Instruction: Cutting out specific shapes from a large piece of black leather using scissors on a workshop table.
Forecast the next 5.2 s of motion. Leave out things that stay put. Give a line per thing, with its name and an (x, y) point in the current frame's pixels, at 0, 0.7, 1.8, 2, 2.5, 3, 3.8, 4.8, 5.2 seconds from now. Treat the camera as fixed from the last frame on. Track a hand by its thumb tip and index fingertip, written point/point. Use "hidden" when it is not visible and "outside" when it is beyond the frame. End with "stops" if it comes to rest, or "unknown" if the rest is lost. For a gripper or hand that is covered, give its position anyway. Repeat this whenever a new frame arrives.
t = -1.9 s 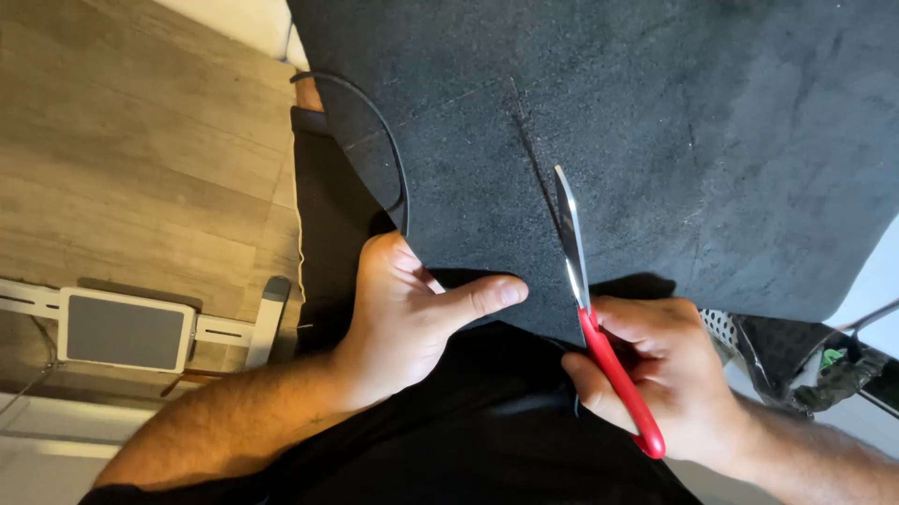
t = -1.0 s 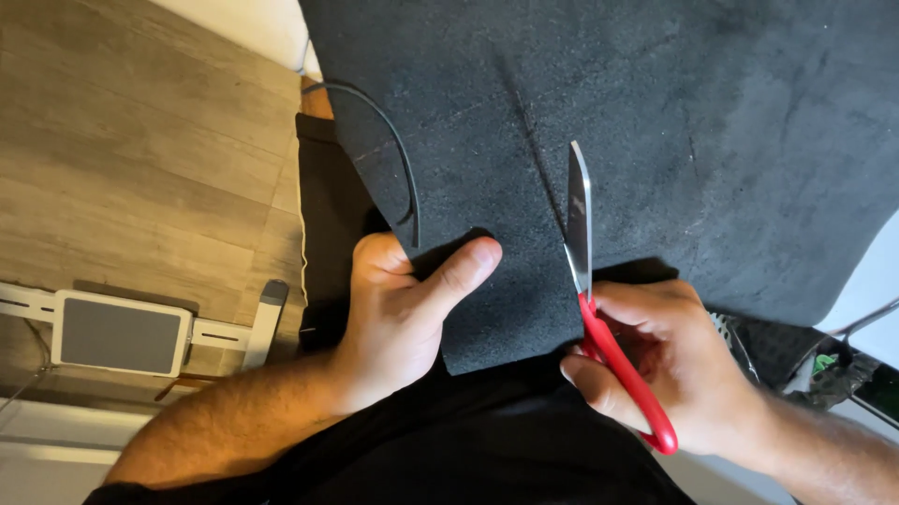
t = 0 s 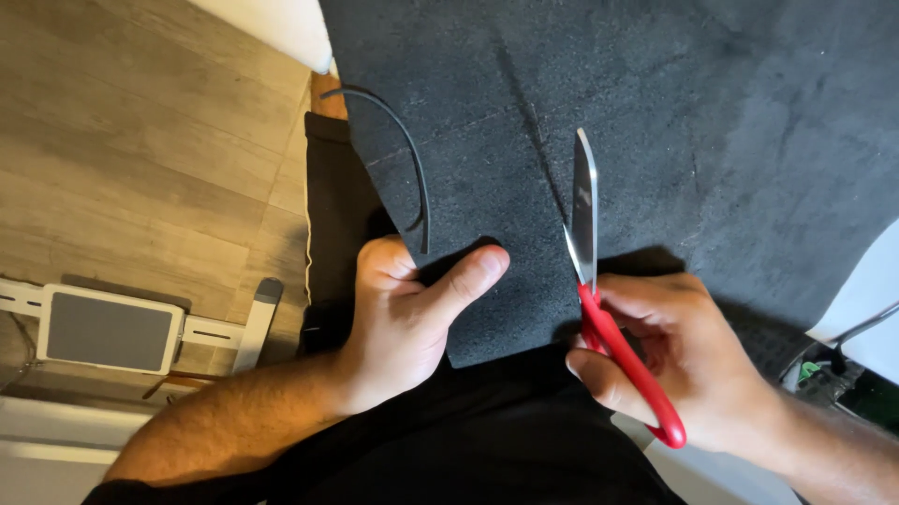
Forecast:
red-handled scissors: (589, 289) (582, 279) (577, 256) (572, 259) (569, 238) (569, 236) (565, 210) (736, 272) (657, 175)
large black leather hide: (639, 147) (642, 141) (648, 131) (645, 129) (651, 117) (649, 114) (676, 61) outside outside
rectangular black leather piece: hidden hidden hidden hidden hidden hidden hidden (447, 249) (447, 279)
thin curved leather sliver: (407, 137) (408, 141) (409, 147) (408, 147) (409, 160) (410, 158) (419, 126) (417, 110) (380, 115)
left hand: (494, 253)/(499, 259) (494, 261)/(499, 263) (495, 267)/(495, 281) (493, 266)/(496, 274) (497, 281)/(486, 295) (497, 276)/(485, 294) (486, 177)/(473, 171) (437, 165)/(402, 199) (423, 190)/(392, 239)
right hand: (565, 351)/(582, 357) (556, 331)/(576, 341) (545, 318)/(598, 333) (538, 312)/(593, 337) (540, 316)/(620, 324) (535, 296)/(593, 318) (533, 289)/(582, 314) (751, 347)/(691, 294) (700, 243)/(753, 195)

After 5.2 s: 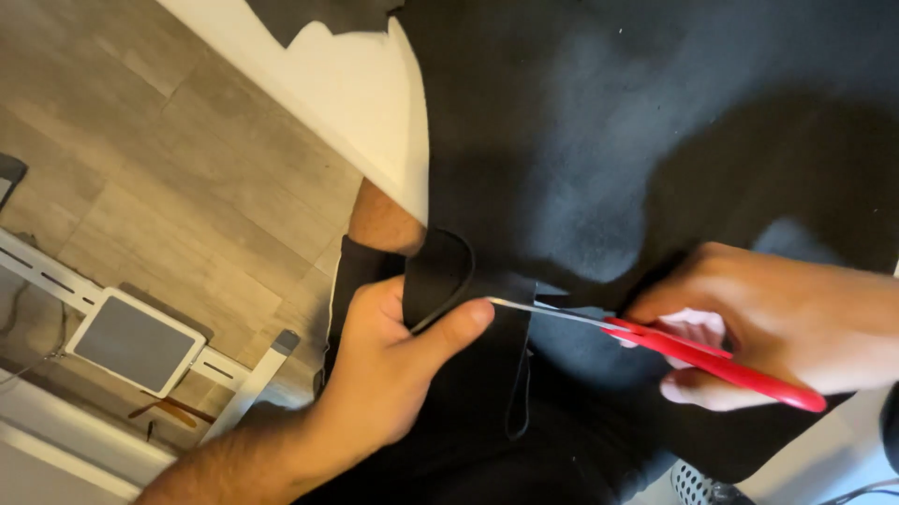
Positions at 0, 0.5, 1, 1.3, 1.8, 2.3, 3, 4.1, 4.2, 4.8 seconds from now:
red-handled scissors: (639, 334) (601, 300) (623, 305) (638, 308) (616, 305) (601, 296) (587, 293) (585, 291) (586, 290) (554, 286)
large black leather hide: (660, 161) (642, 132) (634, 131) (628, 127) (629, 120) (625, 121) (617, 119) (631, 117) stops
rectangular black leather piece: (475, 372) (469, 379) (476, 379) (482, 380) (486, 382) (489, 381) (466, 346) (501, 346) (504, 345) (492, 341)
thin curved leather sliver: (469, 260) (451, 258) (458, 256) (465, 256) (467, 249) (469, 249) hidden (354, 160) stops
left hand: (484, 309)/(456, 335) (483, 317)/(491, 307) (475, 316)/(492, 307) (474, 319)/(473, 324) (474, 326)/(479, 324) (474, 325)/(461, 335) (284, 197)/(361, 192) (450, 322)/(410, 349) (451, 324)/(408, 349) (403, 306)/(372, 354)
right hand: (665, 391)/(702, 365) (623, 368)/(632, 338) (655, 370)/(634, 335) (667, 367)/(635, 337) (647, 364)/(609, 335) (641, 348)/(601, 311) (622, 346)/(615, 327) (622, 344)/(592, 322) (619, 348)/(599, 324) (599, 348)/(574, 325)

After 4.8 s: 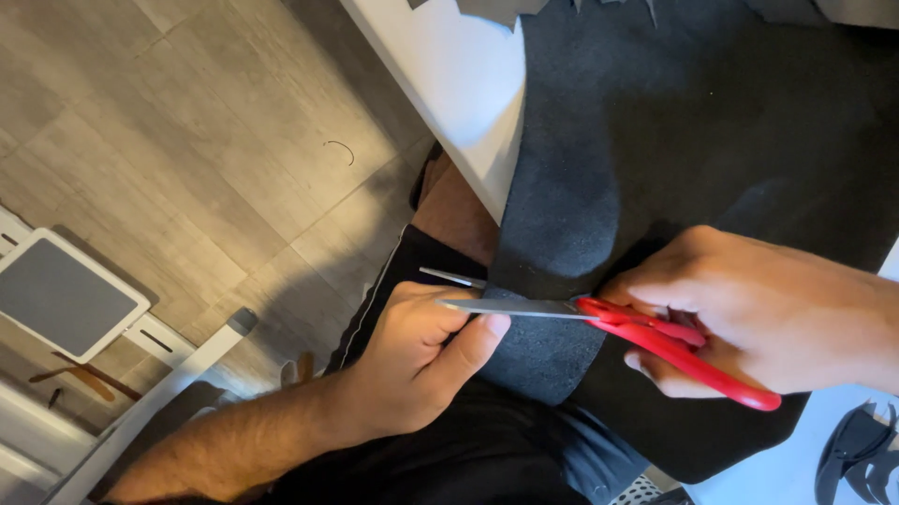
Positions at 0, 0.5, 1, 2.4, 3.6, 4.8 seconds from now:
red-handled scissors: (604, 314) (599, 315) (584, 309) outside outside outside
large black leather hide: (695, 168) (693, 165) (691, 165) (769, 240) stops
rectangular black leather piece: (534, 358) (535, 357) (538, 360) (685, 480) (677, 395) (701, 414)
left hand: (500, 315)/(446, 357) (497, 317)/(456, 356) (499, 319)/(447, 361) outside outside/(791, 473) outside
right hand: (642, 378)/(620, 354) (633, 382)/(604, 348) (617, 373)/(603, 333) outside outside outside

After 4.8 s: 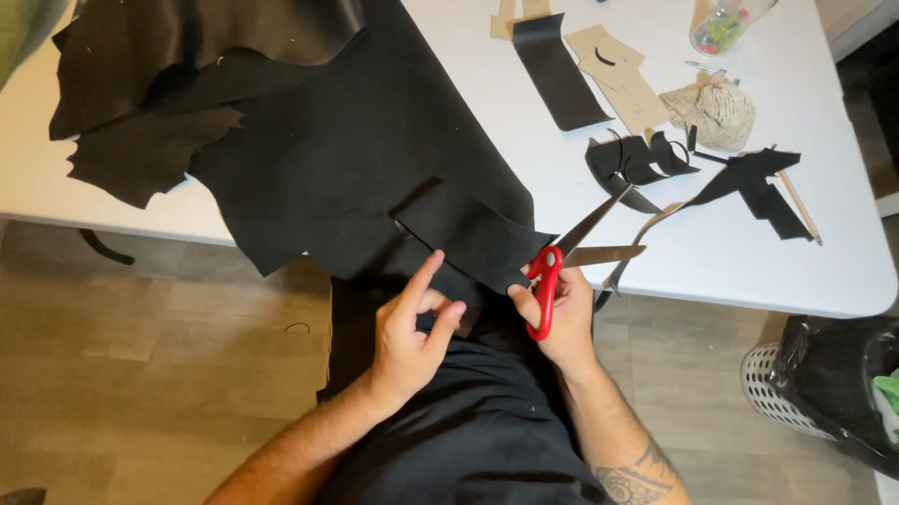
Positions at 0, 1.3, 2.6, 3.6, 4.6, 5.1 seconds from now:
red-handled scissors: (552, 261) (546, 278) (500, 321) (488, 327) (482, 327) (481, 324)
rectangular black leather piece: (471, 236) (452, 295) (424, 259) (423, 267) (417, 267) (414, 262)
left hand: (473, 315)/(474, 255) (487, 286)/(503, 238) (450, 247)/(456, 229) (444, 251)/(449, 236) (441, 252)/(445, 235) (434, 245)/(444, 226)
right hand: (509, 285)/(528, 260) (501, 305)/(519, 270) (476, 345)/(485, 348) (468, 348)/(472, 350) (462, 353)/(459, 333) (465, 360)/(457, 330)

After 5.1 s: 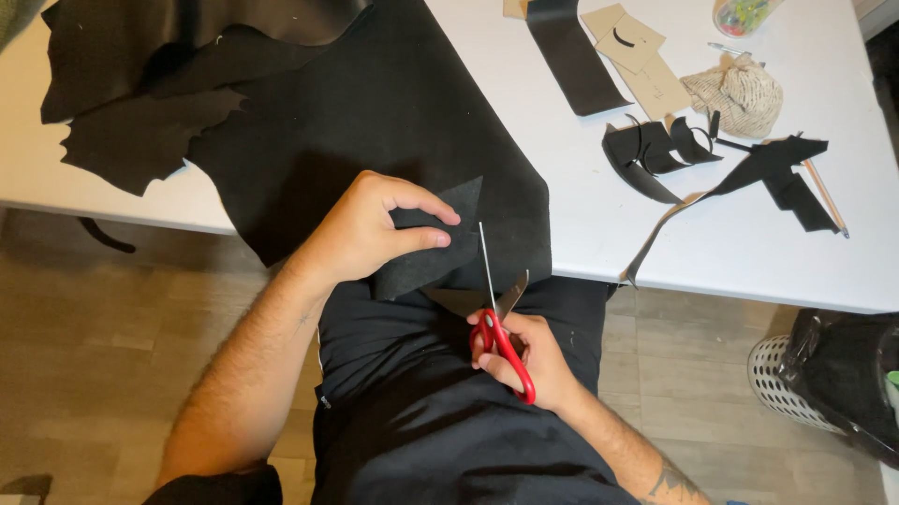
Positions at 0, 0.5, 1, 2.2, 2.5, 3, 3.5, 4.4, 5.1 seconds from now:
rectangular black leather piece: (426, 257) (428, 261) (426, 265) (432, 266) (433, 266) (434, 271) (433, 270) (437, 286) (439, 288)
left hand: (447, 239)/(459, 219) (452, 240)/(464, 218) (460, 243)/(455, 235) (463, 240)/(470, 227) (463, 241)/(471, 228) (463, 247)/(471, 234) (461, 248)/(466, 236) (465, 245)/(463, 248) (471, 250)/(449, 258)
right hand: (476, 359)/(468, 327) (469, 353)/(461, 328) (468, 351)/(461, 333) (474, 340)/(469, 321) stops

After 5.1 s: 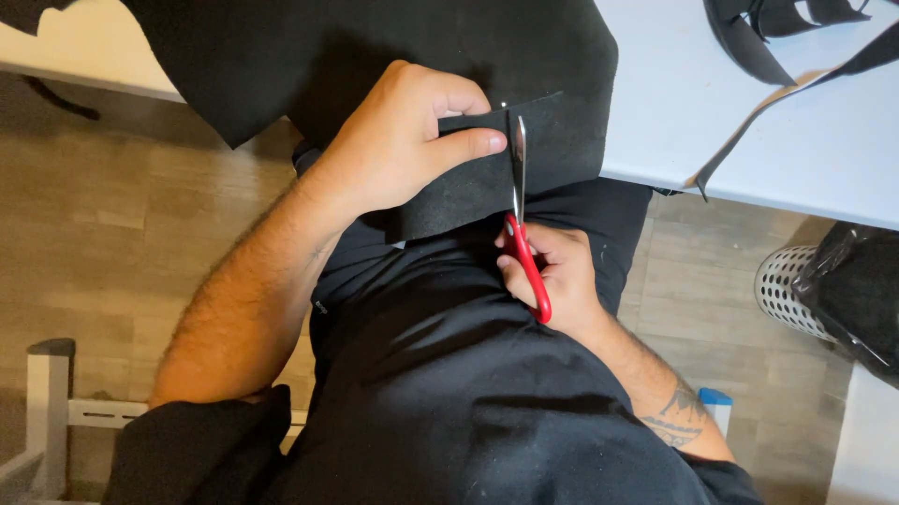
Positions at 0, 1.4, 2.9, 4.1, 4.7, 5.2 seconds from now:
red-handled scissors: (514, 227) (518, 227) (521, 211) (591, 177) (630, 181) (759, 89)
rectangular black leather piece: (457, 189) (462, 214) (463, 213) (466, 235) (507, 248) (520, 112)
left hand: (504, 138)/(472, 148) (505, 149)/(450, 165) (489, 157)/(493, 173) (509, 185)/(508, 194) (484, 268)/(472, 242) (421, 69)/(419, 34)
right hand: (502, 256)/(499, 252) (499, 256)/(517, 265) (500, 240)/(499, 232) (525, 223)/(541, 198) (570, 217)/(585, 195) (652, 117)/(692, 88)

